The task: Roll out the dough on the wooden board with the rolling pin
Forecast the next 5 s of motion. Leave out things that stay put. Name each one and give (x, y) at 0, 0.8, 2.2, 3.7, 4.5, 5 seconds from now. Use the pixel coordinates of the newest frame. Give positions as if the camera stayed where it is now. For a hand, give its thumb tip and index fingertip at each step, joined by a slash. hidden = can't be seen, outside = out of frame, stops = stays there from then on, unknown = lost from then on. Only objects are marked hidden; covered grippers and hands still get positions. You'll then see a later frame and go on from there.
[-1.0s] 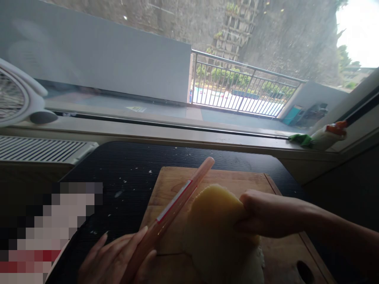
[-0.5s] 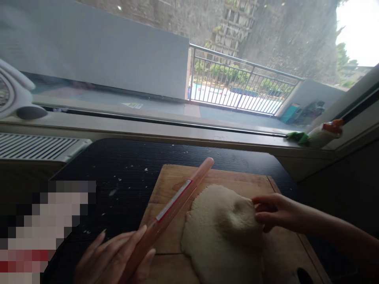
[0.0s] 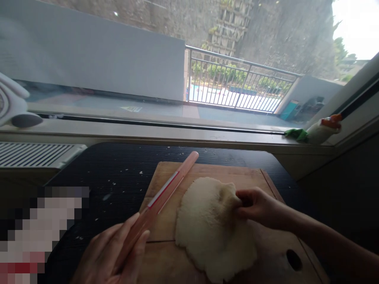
wooden rolling pin: (155, 209) (169, 196) (169, 197) (169, 198) (167, 200) (165, 198)
flattened pale dough: (214, 227) hidden (213, 210) (212, 210) (241, 184) hidden
left hand: (147, 237)/(142, 216) (159, 227)/(155, 205) stops

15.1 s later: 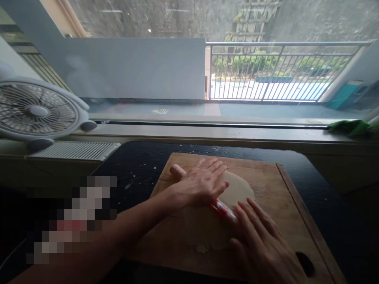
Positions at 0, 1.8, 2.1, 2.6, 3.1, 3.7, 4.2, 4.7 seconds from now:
wooden rolling pin: (218, 207) (207, 229) (214, 217) (207, 226) (195, 246) (201, 230) stops
left hand: (229, 184)/(228, 168) (213, 222)/(220, 195) (232, 193)/(232, 176) (214, 216)/(220, 189) (197, 261)/(210, 225) (208, 248)/(213, 204) (194, 241)/(216, 209) (201, 237)/(215, 209)
right hand: (235, 241)/(233, 208) (245, 252)/(236, 232) (254, 252)/(244, 230) (248, 248)/(240, 234) (242, 266)/(235, 253) (243, 265)/(240, 247) (249, 259)/(243, 245) (254, 251)/(244, 242)

